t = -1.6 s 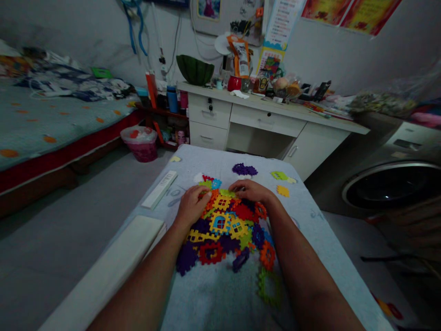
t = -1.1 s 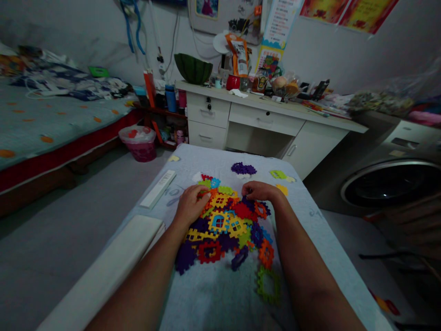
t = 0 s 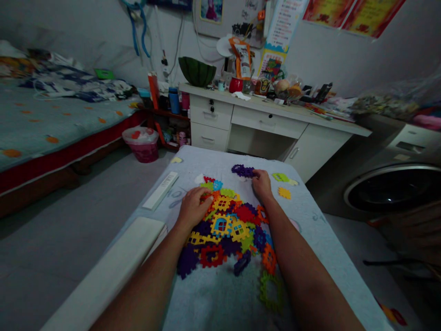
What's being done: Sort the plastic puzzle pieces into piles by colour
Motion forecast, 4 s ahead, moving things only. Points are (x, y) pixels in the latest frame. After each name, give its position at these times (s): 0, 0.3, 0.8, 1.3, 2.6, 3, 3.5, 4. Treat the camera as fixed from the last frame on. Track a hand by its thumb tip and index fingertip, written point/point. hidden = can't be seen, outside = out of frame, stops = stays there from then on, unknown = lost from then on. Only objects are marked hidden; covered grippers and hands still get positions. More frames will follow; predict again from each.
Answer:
solid purple puzzle piece: hidden hidden hidden hidden (256, 204) (246, 176) (244, 173) (246, 171)
red triangle puzzle piece: (208, 180) (208, 180) (208, 180) (211, 182) (211, 194) (211, 194) hidden hidden
right hand: (255, 178)/(252, 171) (254, 182)/(248, 174) (229, 185)/(223, 183) (215, 189)/(209, 181) (259, 210)/(249, 205) (252, 182)/(252, 179) (249, 177)/(248, 173) (265, 191)/(263, 188)

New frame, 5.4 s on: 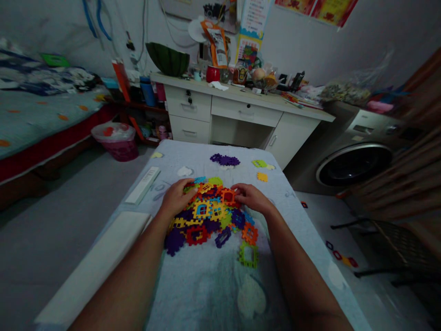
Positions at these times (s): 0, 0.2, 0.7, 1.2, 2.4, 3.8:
purple frame puzzle piece: (244, 197) (244, 197) (246, 199) (242, 166) (231, 160) hidden
right hand: (236, 199)/(230, 192) (246, 191)/(243, 185) (248, 199)/(248, 194) (241, 169)/(247, 168) (228, 173)/(226, 171) (216, 196)/(216, 187)

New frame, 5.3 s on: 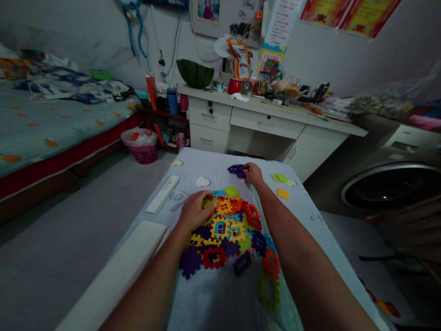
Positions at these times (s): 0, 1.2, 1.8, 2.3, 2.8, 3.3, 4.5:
solid green puzzle piece: (232, 192) (232, 192) (235, 190) (268, 177) (281, 175) stops
right hand: (245, 170)/(243, 167) (239, 197)/(234, 189) (242, 193)/(239, 193) (276, 177)/(273, 179) (286, 175)/(285, 176) (287, 181)/(287, 180) (240, 209)/(237, 197)

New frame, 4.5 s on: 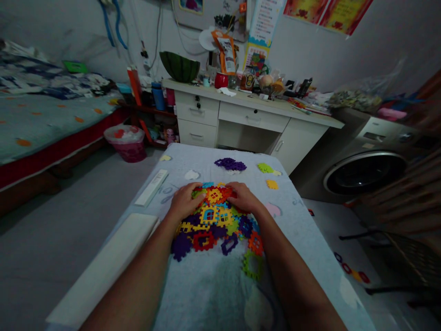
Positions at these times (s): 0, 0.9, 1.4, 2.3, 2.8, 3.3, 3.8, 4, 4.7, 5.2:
orange triangle puzzle piece: (225, 192) (268, 193) (277, 199) (287, 203) (287, 203) (287, 203) (287, 203) (287, 203) hidden hidden
orange square frame puzzle piece: (244, 201) (244, 201) (244, 201) (244, 201) (250, 201) (291, 196) (283, 199) stops
left hand: (204, 194)/(202, 186) (204, 194)/(203, 186) (205, 194)/(202, 186) (207, 196)/(204, 192) (208, 196)/(205, 200) (212, 200)/(211, 196) (197, 208)/(192, 197) (199, 209)/(194, 200) (198, 212)/(196, 201) (199, 214)/(195, 201)
right hand: (228, 198)/(225, 188) (270, 187)/(269, 187) (276, 201)/(278, 194) (263, 206)/(259, 197) (253, 208)/(251, 199) (288, 201)/(290, 192) (283, 204)/(283, 197) (283, 204)/(282, 197) (270, 183)/(269, 181) (261, 176)/(263, 177)

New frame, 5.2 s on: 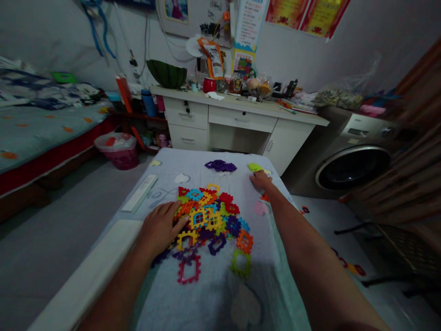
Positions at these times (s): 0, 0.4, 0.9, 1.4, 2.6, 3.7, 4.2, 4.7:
yellow frame puzzle piece: (213, 188) (213, 188) (213, 188) (213, 188) (213, 188) (260, 177) (263, 181) (263, 181)
left hand: (187, 216)/(183, 204) (186, 216)/(183, 203) (187, 216)/(184, 202) (186, 215)/(183, 203) (183, 212)/(182, 203) (184, 213)/(182, 204) (175, 206)/(181, 200) (175, 206)/(184, 198)

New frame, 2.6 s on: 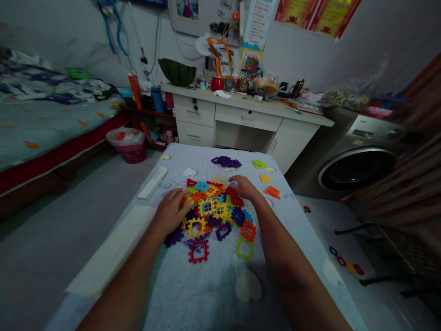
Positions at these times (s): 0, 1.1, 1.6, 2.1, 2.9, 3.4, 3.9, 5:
yellow frame puzzle piece: (219, 182) (263, 173) (267, 177) stops
solid red puzzle piece: (231, 192) (231, 192) (231, 192) (231, 192) (258, 184) (257, 187) (273, 191) (279, 208)
left hand: (192, 201)/(191, 194) (194, 202)/(191, 194) (186, 195)/(190, 191) (187, 194)/(194, 189) (200, 203)/(198, 194) (199, 199)/(197, 190) (199, 201)/(197, 191) (194, 197)/(195, 193)
right hand: (232, 185)/(228, 182) (268, 173)/(266, 173) unknown

